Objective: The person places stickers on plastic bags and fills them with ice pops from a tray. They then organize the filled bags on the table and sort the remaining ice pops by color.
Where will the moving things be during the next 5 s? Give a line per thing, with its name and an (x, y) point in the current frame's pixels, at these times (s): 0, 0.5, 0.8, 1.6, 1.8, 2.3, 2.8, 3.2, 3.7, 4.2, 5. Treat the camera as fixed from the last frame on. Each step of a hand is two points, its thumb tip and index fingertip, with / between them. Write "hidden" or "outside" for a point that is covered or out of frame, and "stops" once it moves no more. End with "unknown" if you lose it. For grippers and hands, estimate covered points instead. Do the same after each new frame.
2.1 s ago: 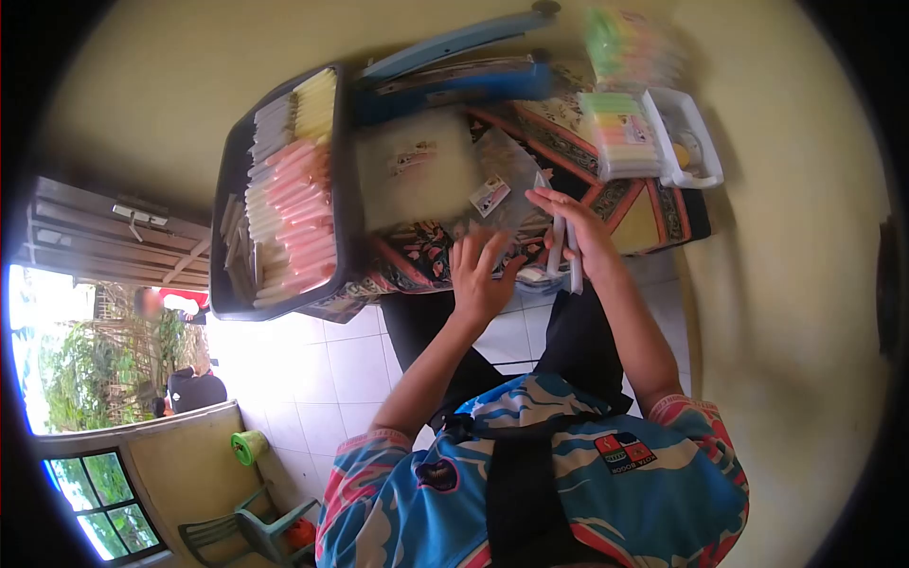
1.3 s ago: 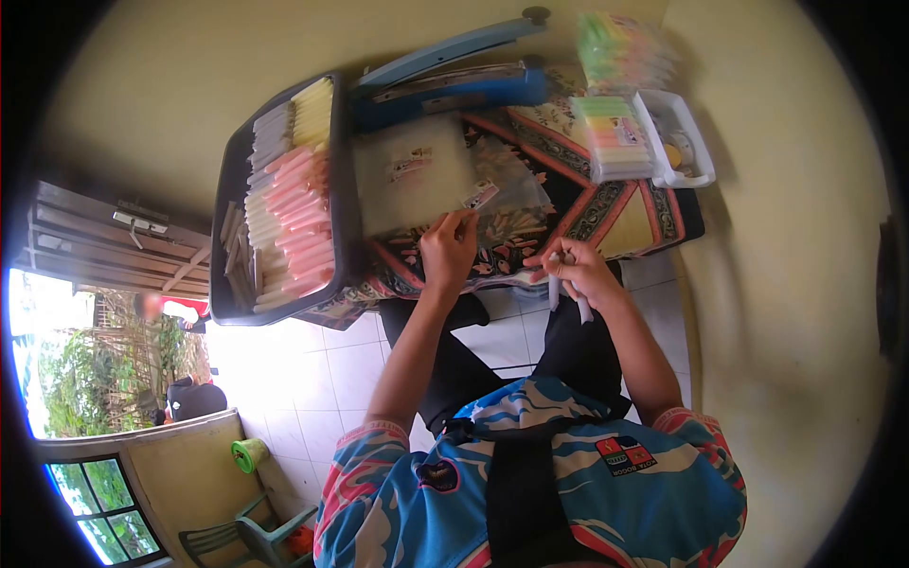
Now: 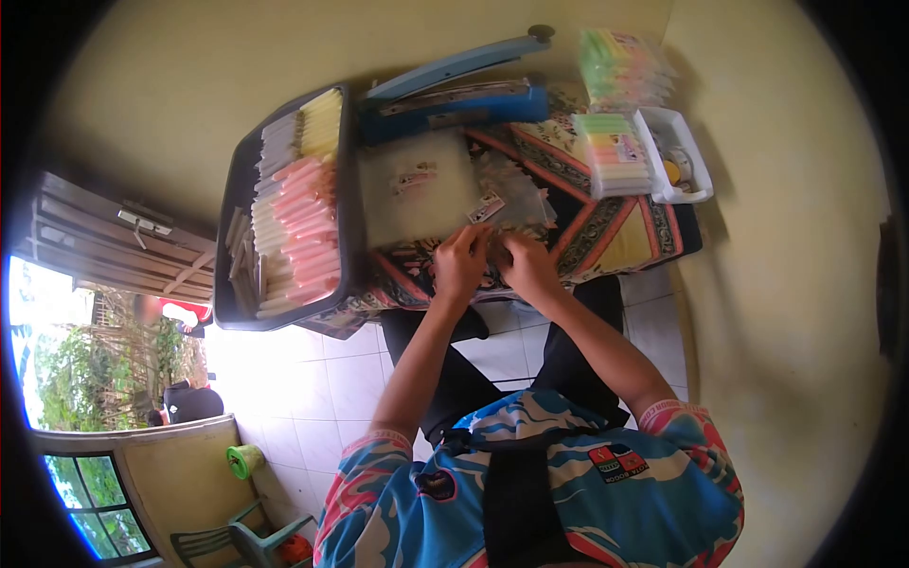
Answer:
clear plastic bag with sticker: (507, 197) (497, 202) (494, 200) (478, 194) (478, 193) (483, 193) (489, 202) (490, 202) (482, 199) (486, 200) (479, 195)
grey ice pop: hidden hidden hidden hidden hidden (500, 257) (523, 282) (485, 274) (458, 219) (454, 220) (440, 210)
left hand: (486, 232)/(484, 227) (468, 240)/(468, 228) (453, 248)/(453, 231) (448, 248)/(449, 236) (451, 247)/(451, 238) (453, 249)/(448, 242) (460, 247)/(452, 246) (457, 245)/(449, 246) (453, 245)/(446, 245) stops
right hand: (497, 252)/(499, 245) (478, 258)/(479, 250) (470, 245)/(476, 241) (456, 238)/(444, 206) (454, 235)/(443, 203) (467, 235)/(464, 208) (518, 256)/(514, 265) (491, 288)/(493, 277) (471, 259)/(460, 236) (478, 270)/(464, 247) (455, 246)/(450, 224)

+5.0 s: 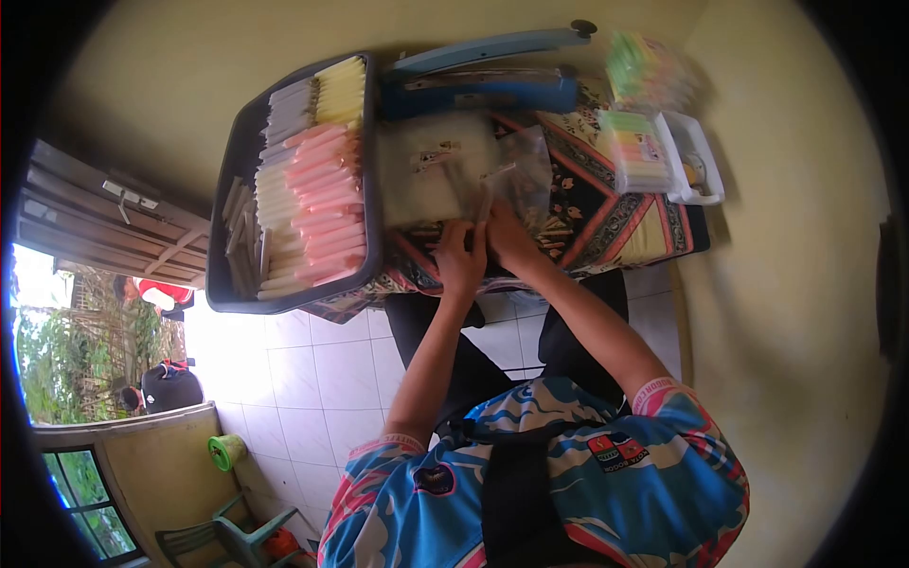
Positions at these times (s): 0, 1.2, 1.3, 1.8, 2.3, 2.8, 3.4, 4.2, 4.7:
clear plastic bag with sticker: (507, 179) (502, 177) (503, 175) (515, 183) (516, 195) stops
grey ice pop: (264, 256) (264, 256) (264, 256) (264, 256) (264, 256) (248, 234) (411, 260) (594, 276) (561, 273)
left hand: (481, 225)/(472, 228) (479, 224)/(471, 225) (479, 224)/(472, 224) (486, 230)/(478, 226) (369, 301)/(374, 305) (268, 250)/(258, 244) (406, 279)/(394, 262) (495, 238)/(503, 210) (508, 235)/(504, 224)
right hand: (481, 229)/(477, 206) (475, 219)/(470, 189) (472, 217)/(469, 185) (522, 240)/(526, 204) (587, 228)/(587, 220) (592, 226)/(592, 221) (581, 242)/(576, 235) (601, 292)/(594, 271) (576, 288)/(567, 270)

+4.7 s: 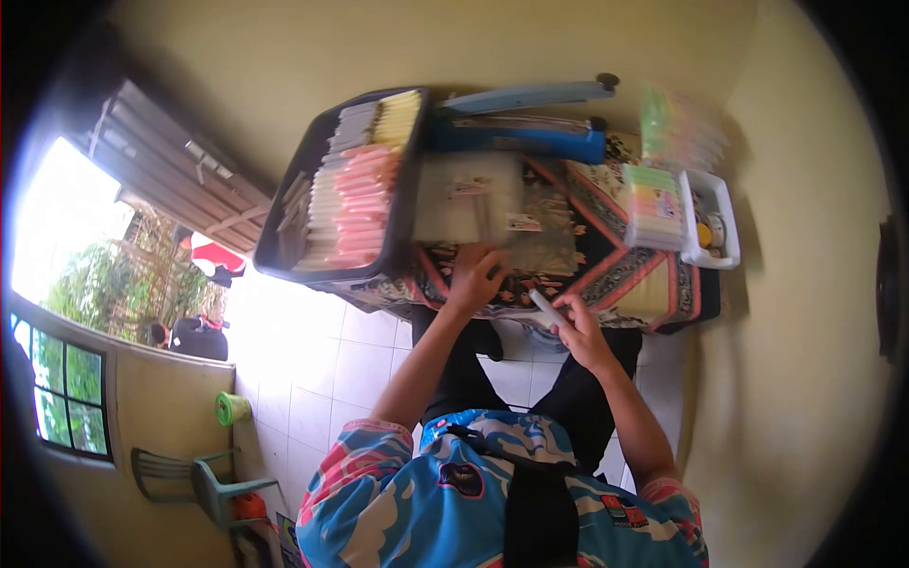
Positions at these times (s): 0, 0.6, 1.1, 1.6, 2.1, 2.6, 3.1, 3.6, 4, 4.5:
grey ice pop: (550, 310) (508, 294) (491, 234) (285, 225) (283, 215) hidden hidden hidden hidden hidden
white ice pop: hidden hidden hidden hidden hidden hidden (317, 263) (317, 263) (314, 263) (272, 223)
white ice pop: hidden hidden hidden hidden hidden hidden (315, 271) (315, 271) (312, 270) (266, 224)
left hand: (507, 265)/(504, 255) (499, 261)/(494, 256) (504, 267)/(501, 257) (502, 269)/(501, 262) (469, 316)/(475, 314) (314, 248)/(314, 235) (285, 234)/(289, 222) (317, 245)/(318, 221) (315, 244)/(315, 229) (273, 237)/(268, 230)
right hand: (560, 326)/(555, 307) (515, 325)/(507, 310) (494, 241)/(493, 233) (289, 261)/(283, 237) (538, 269)/(535, 272) (533, 371)/(536, 373) (552, 357)/(550, 361) (557, 356)/(553, 359) (556, 356)/(552, 359) (550, 357)/(547, 360)

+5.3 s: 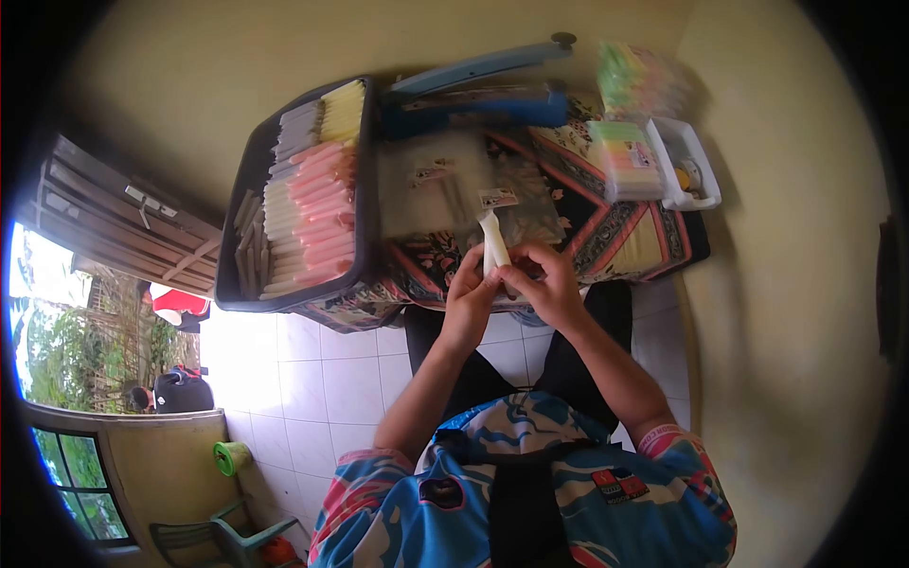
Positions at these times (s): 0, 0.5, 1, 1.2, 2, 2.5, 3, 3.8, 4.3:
white ice pop: (496, 241) (535, 258) (516, 281) (519, 282) (527, 278) (491, 250) (487, 225) (466, 201) (463, 197)
white ice pop: (489, 251) (453, 270) (476, 264) (476, 265) (468, 269) stops
left hand: (497, 269)/(498, 244) (472, 266)/(458, 259) (467, 266)/(477, 242) (467, 265)/(480, 242) (466, 257)/(469, 244) (469, 243)/(464, 239) stops
right hand: (503, 270)/(506, 260) (539, 284)/(536, 268) (532, 304)/(528, 300) (538, 306)/(534, 306) (546, 304)/(540, 301) (507, 292)/(497, 272) (495, 262)/(487, 238) (477, 232)/(476, 204) (480, 258)/(481, 245)

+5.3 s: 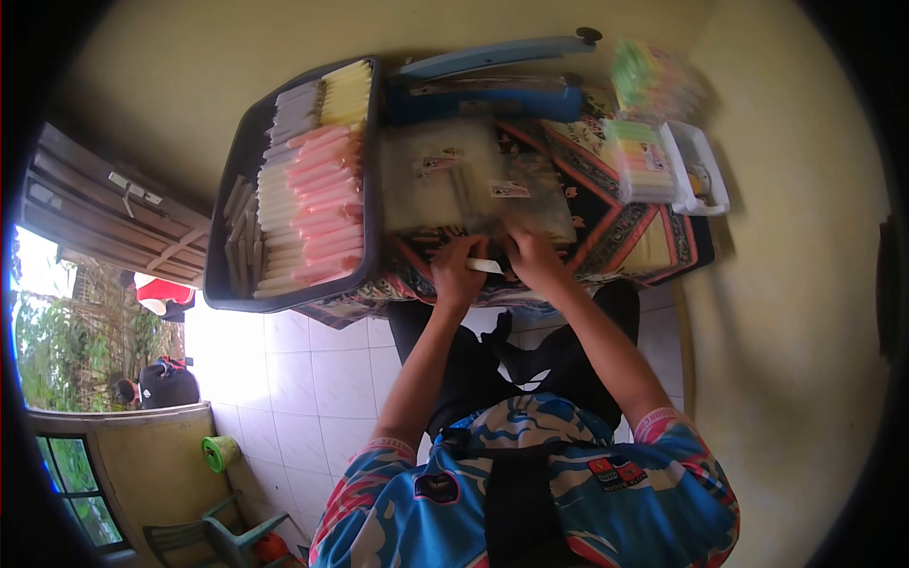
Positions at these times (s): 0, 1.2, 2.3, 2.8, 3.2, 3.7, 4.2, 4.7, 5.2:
white ice pop: (481, 264) (486, 200) (482, 192) stops
pink ice pop: hidden hidden (332, 264) (332, 264) (332, 264) (332, 264) (331, 260) (323, 255) (515, 293)
pink ice pop: hidden hidden (330, 274) (330, 274) (330, 274) (330, 274) (330, 271) (312, 265) (495, 307)
left hand: (482, 242)/(478, 238) (481, 243)/(481, 239) (486, 244)/(483, 242) (477, 283)/(479, 274) (302, 264)/(290, 249) (314, 274)/(310, 254) (306, 280)/(312, 267) (292, 260)/(295, 251) (473, 307)/(471, 290)
right hand: (505, 242)/(501, 226) (500, 237)/(497, 213) (500, 233)/(499, 219) (513, 244)/(507, 225) (566, 283)/(560, 278) (576, 302)/(572, 298) (580, 303)/(576, 300) (576, 299)/(570, 296) (542, 288)/(535, 260)

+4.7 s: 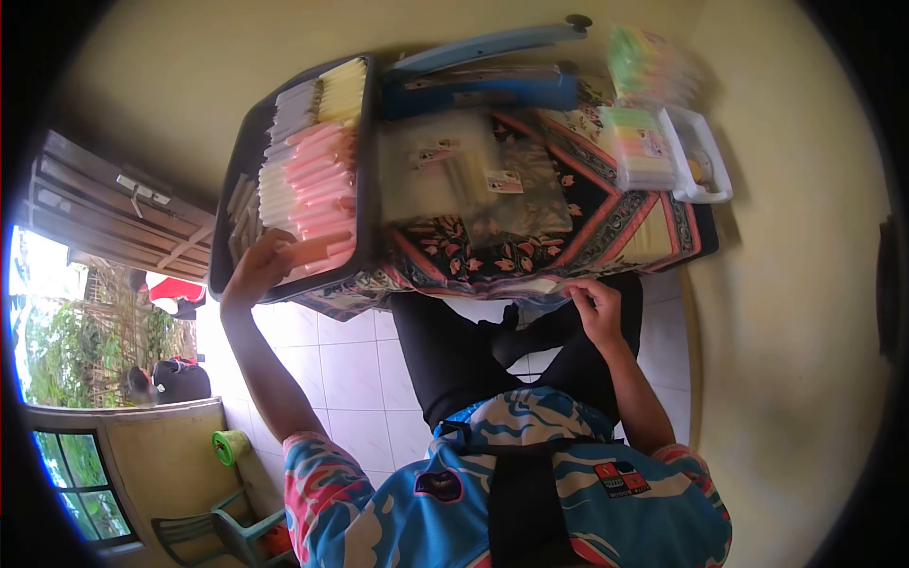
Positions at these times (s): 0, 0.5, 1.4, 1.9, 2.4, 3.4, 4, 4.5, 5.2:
pink ice pop: (315, 246) (496, 279) (533, 272) (507, 212) (496, 189) (488, 173) stops
pink ice pop: (305, 256) (478, 293) (507, 236) (502, 231) (501, 220) (506, 240) (517, 244) (555, 238) (500, 178)
left hand: (289, 252)/(292, 243) (458, 294)/(459, 278) (501, 239)/(492, 231) (492, 228)/(493, 225) (495, 218)/(495, 213) (505, 230)/(498, 232) (508, 239)/(512, 231) (502, 229)/(500, 225) (497, 228)/(497, 226)
right hand: (572, 288)/(566, 285) (526, 273)/(519, 245) (550, 303)/(546, 289) (516, 256)/(514, 230) (517, 236)/(511, 212) (501, 207)/(508, 197) (527, 256)/(521, 233) (543, 250)/(548, 236) (513, 208)/(511, 184)

